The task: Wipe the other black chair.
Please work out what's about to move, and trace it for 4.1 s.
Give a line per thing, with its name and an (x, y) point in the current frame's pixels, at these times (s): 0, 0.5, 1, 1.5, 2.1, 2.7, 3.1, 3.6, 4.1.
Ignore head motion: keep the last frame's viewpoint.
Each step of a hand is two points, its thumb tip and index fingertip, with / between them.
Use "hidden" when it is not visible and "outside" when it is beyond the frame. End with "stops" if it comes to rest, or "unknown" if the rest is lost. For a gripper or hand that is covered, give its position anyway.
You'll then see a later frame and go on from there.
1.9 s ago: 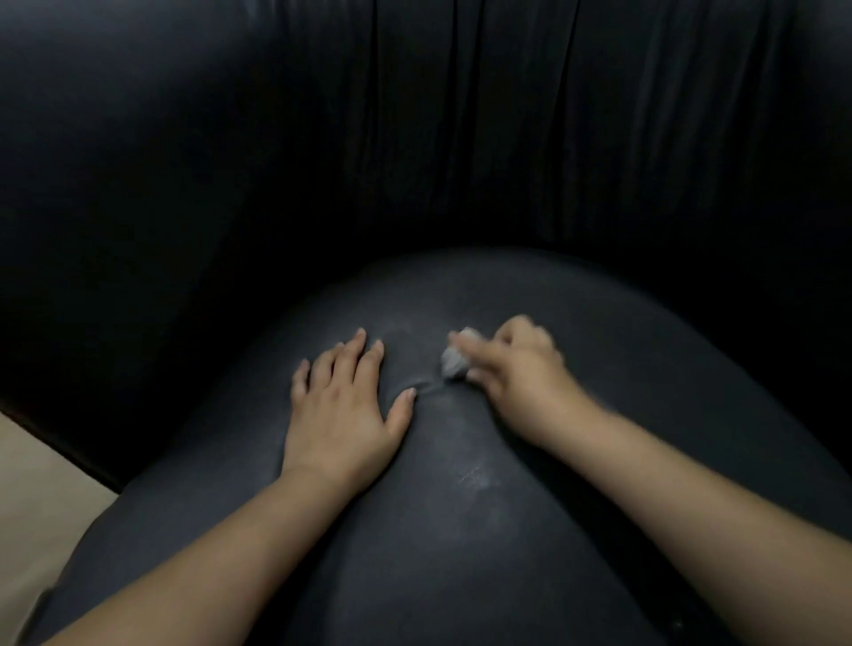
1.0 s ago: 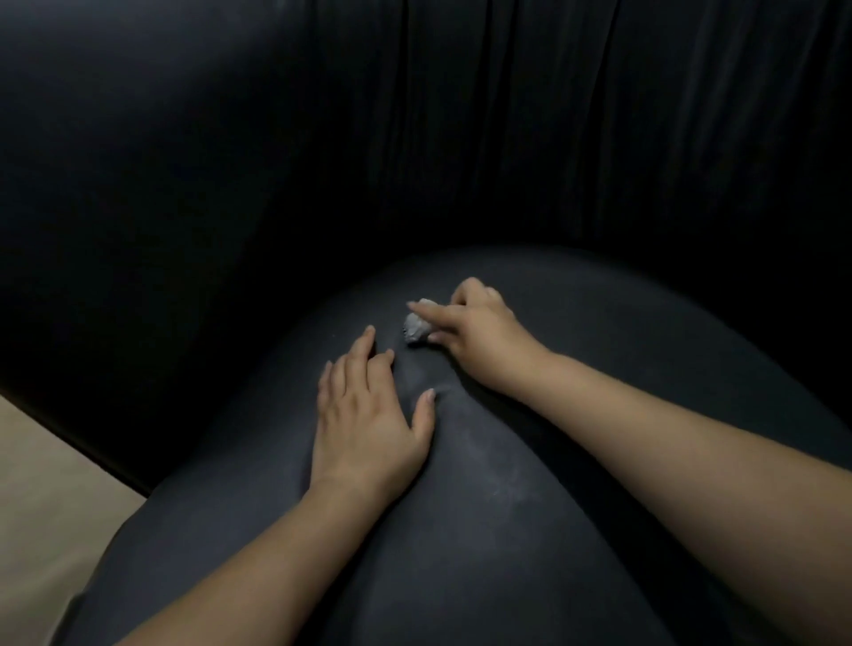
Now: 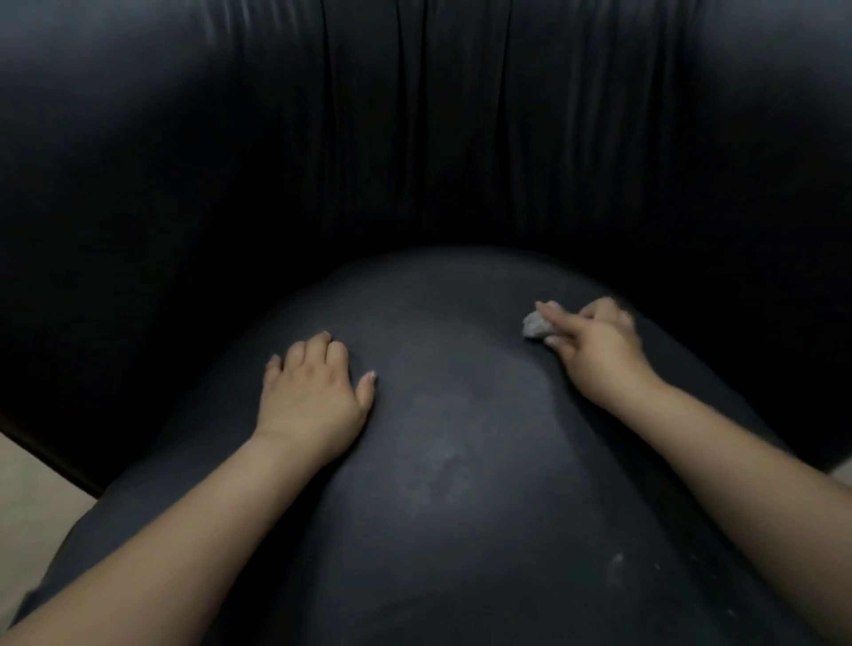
small gray cleaning cloth: (537, 324) (525, 379) (621, 385) (676, 424) (586, 534) (649, 488) (616, 447) (512, 371) (379, 371)
left hand: (372, 369)/(337, 351) (516, 417)/(495, 355) (526, 412)/(502, 353) (527, 415)/(505, 361) (529, 416)/(509, 365) (528, 417)/(509, 364) (505, 411)/(502, 363) (392, 424)/(386, 368) (317, 437)/(291, 377)
right hand: (545, 333)/(534, 302) (538, 395)/(515, 359) (636, 396)/(623, 354) (691, 439)/(682, 391) (591, 561)/(585, 497) (659, 508)/(656, 454) (630, 458)/(625, 412) (518, 376)/(509, 341) (389, 376)/(373, 344)

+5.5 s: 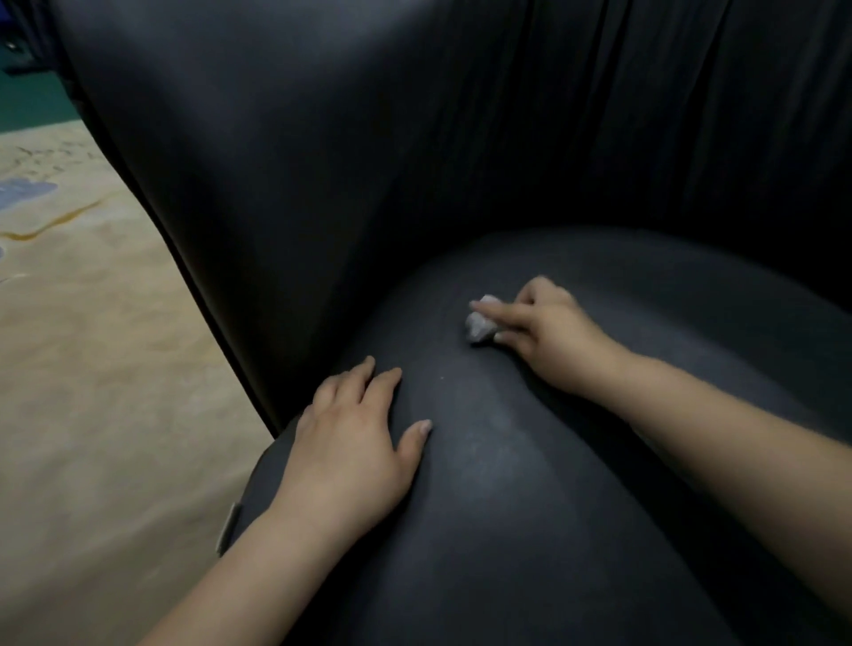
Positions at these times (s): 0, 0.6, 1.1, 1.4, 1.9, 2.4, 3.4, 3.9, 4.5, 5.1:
small gray cleaning cloth: (482, 321) (507, 398) (573, 382) (703, 313) outside outside outside outside outside outside
left hand: (428, 416)/(396, 358) (478, 445)/(444, 360) (493, 474)/(461, 386) (496, 466)/(464, 376) outside/(524, 2) outside outside outside outside outside
right hand: (491, 334)/(471, 302) (524, 409)/(492, 380) (592, 401)/(566, 362) (727, 335)/(693, 283) outside outside outside outside outside outside

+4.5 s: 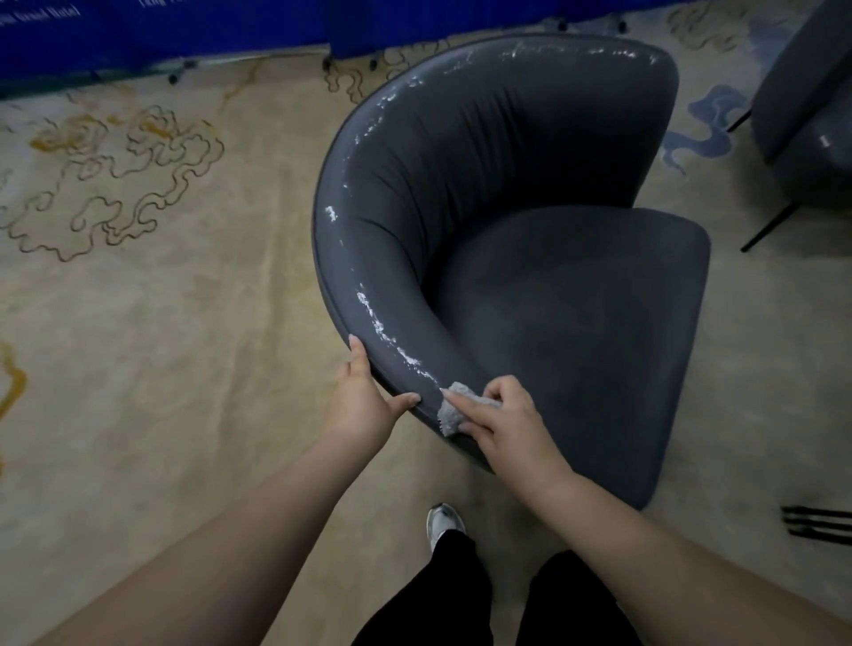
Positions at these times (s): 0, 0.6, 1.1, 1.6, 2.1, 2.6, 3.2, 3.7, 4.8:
small gray cleaning cloth: (455, 409) (454, 397) (435, 379) (420, 364) (395, 330) (395, 325) (395, 333) (374, 317) (336, 249)
left hand: (416, 391)/(347, 331) (394, 371)/(352, 317) (386, 365)/(349, 306) (362, 338)/(327, 282) (334, 285)/(332, 249) (325, 275)/(309, 252) stops
right hand: (463, 422)/(445, 388) (461, 417)/(446, 384) (446, 397)/(425, 365) (434, 382)/(410, 351) (403, 347)/(388, 316) (402, 340)/(388, 308) (402, 349)/(386, 323) (383, 329)/(358, 310) (344, 259)/(327, 242)

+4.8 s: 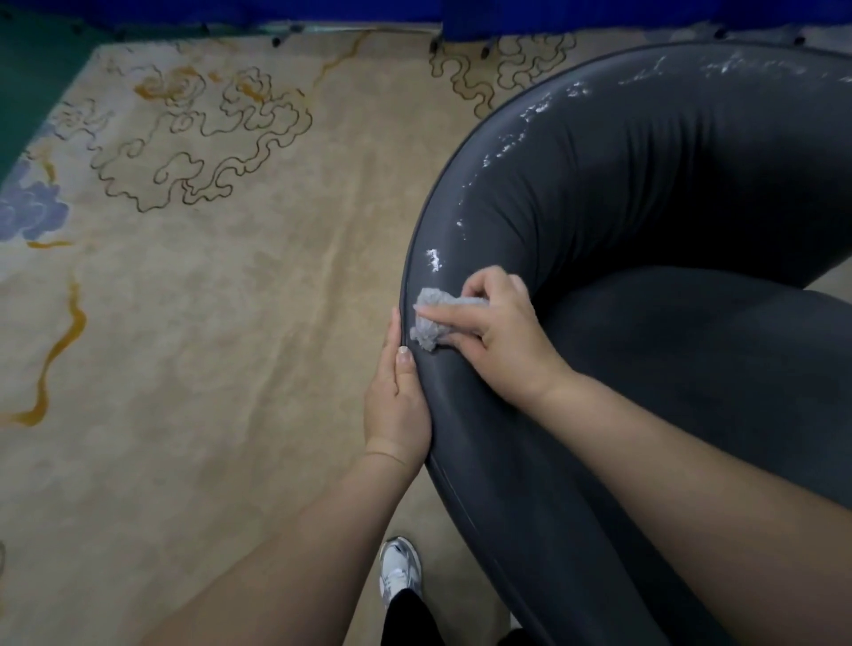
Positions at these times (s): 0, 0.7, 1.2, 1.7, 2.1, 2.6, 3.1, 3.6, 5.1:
small gray cleaning cloth: (433, 317) (446, 339) (451, 201) (434, 209) (415, 232) (428, 263) (422, 283) (447, 323) (469, 438)
left hand: (404, 346)/(396, 304) (404, 347)/(396, 304) (393, 304)/(395, 277) (393, 305)/(397, 279) (392, 309)/(396, 285) (392, 310)/(397, 289) (391, 308)/(397, 291) (386, 311)/(396, 294) (385, 311)/(404, 298)
right hand: (441, 332)/(422, 305) (453, 352)/(438, 315) (453, 209)/(451, 174) (430, 227)/(422, 193) (413, 230)/(399, 218) (418, 281)/(411, 256) (419, 303)/(411, 280) (441, 340)/(432, 310) (466, 463)/(456, 440)

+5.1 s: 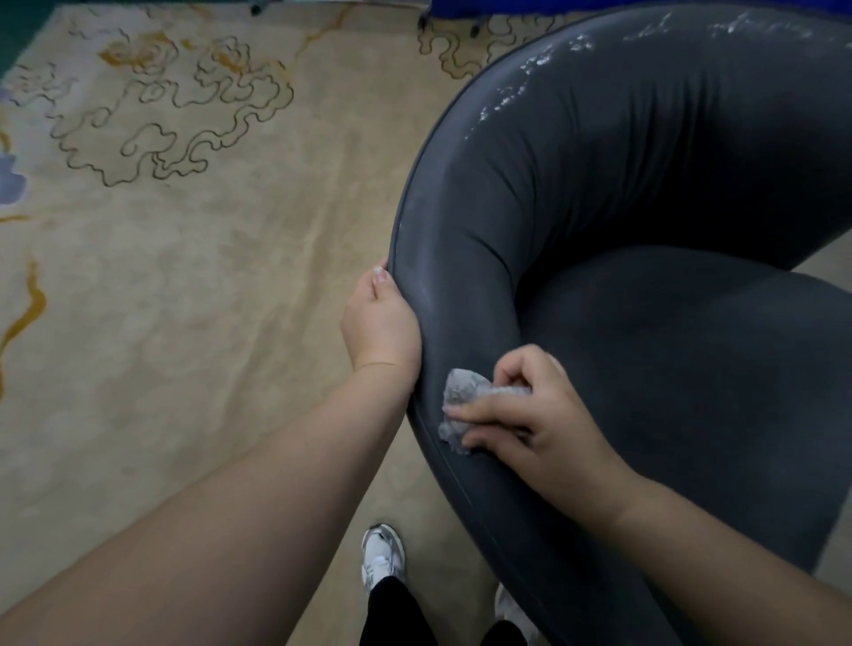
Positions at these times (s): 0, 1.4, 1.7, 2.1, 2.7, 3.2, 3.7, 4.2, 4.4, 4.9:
small gray cleaning cloth: (465, 406) (502, 369) (476, 388) (517, 201) (471, 119) (491, 76) (516, 52) (535, 51) (587, 19) (605, 12)
left hand: (372, 274)/(393, 262) (370, 273)/(390, 274) (371, 270)/(397, 274) (381, 212)/(404, 205) (447, 107)/(469, 113) (449, 107)/(478, 92) (478, 71)/(498, 72) (511, 57)/(535, 58) (511, 56)/(539, 55) (527, 48)/(547, 55)
right hand: (462, 432)/(451, 408) (499, 387)/(501, 342) (474, 404)/(467, 361) (512, 210)/(524, 169) (465, 131)/(476, 95) (482, 91)/(490, 59) (505, 67)/(517, 33) (524, 65)/(536, 39) (583, 28)/(595, 5) (596, 22)/outside

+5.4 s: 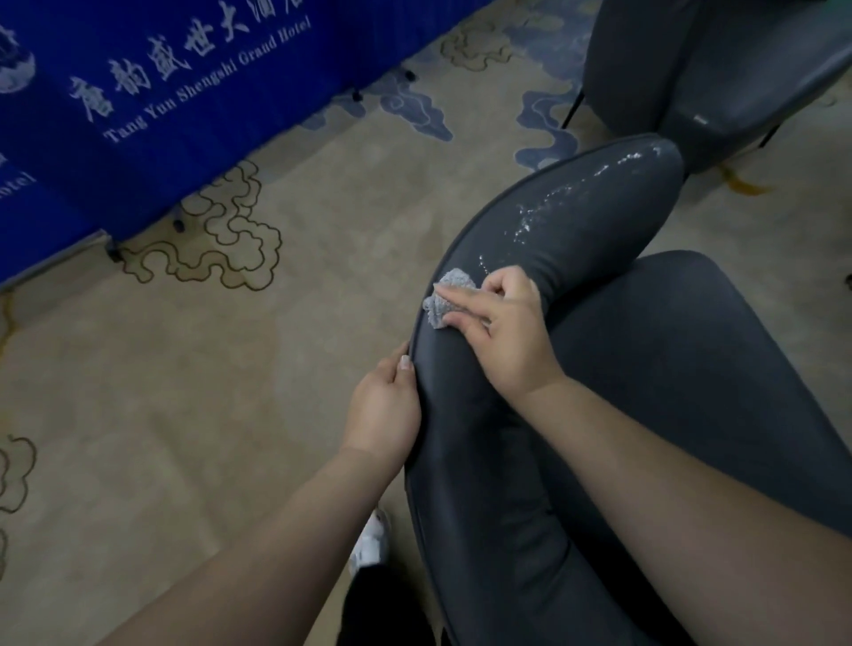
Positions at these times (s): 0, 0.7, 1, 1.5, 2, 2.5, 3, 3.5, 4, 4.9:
small gray cleaning cloth: (450, 297) (484, 240) (502, 227) (531, 205) (601, 149) (655, 128) (591, 153) (561, 169) (576, 161) (594, 148)
left hand: (399, 352)/(411, 339) (444, 245)/(461, 256) (464, 222)/(478, 228) (489, 195)/(491, 213) (514, 186)/(504, 171) (517, 190)/(517, 167) (518, 192)/(515, 170) (518, 189)/(516, 171) (512, 191)/(515, 170) (509, 191)/(513, 172)
right hand: (448, 314)/(443, 281) (481, 254)/(481, 228) (494, 240)/(499, 210) (525, 219)/(532, 188) (597, 162)/(614, 129) (655, 131)/(662, 119) (588, 160)/(597, 134) (556, 177)/(560, 149) (571, 173)/(583, 140) (591, 155)/(603, 128)

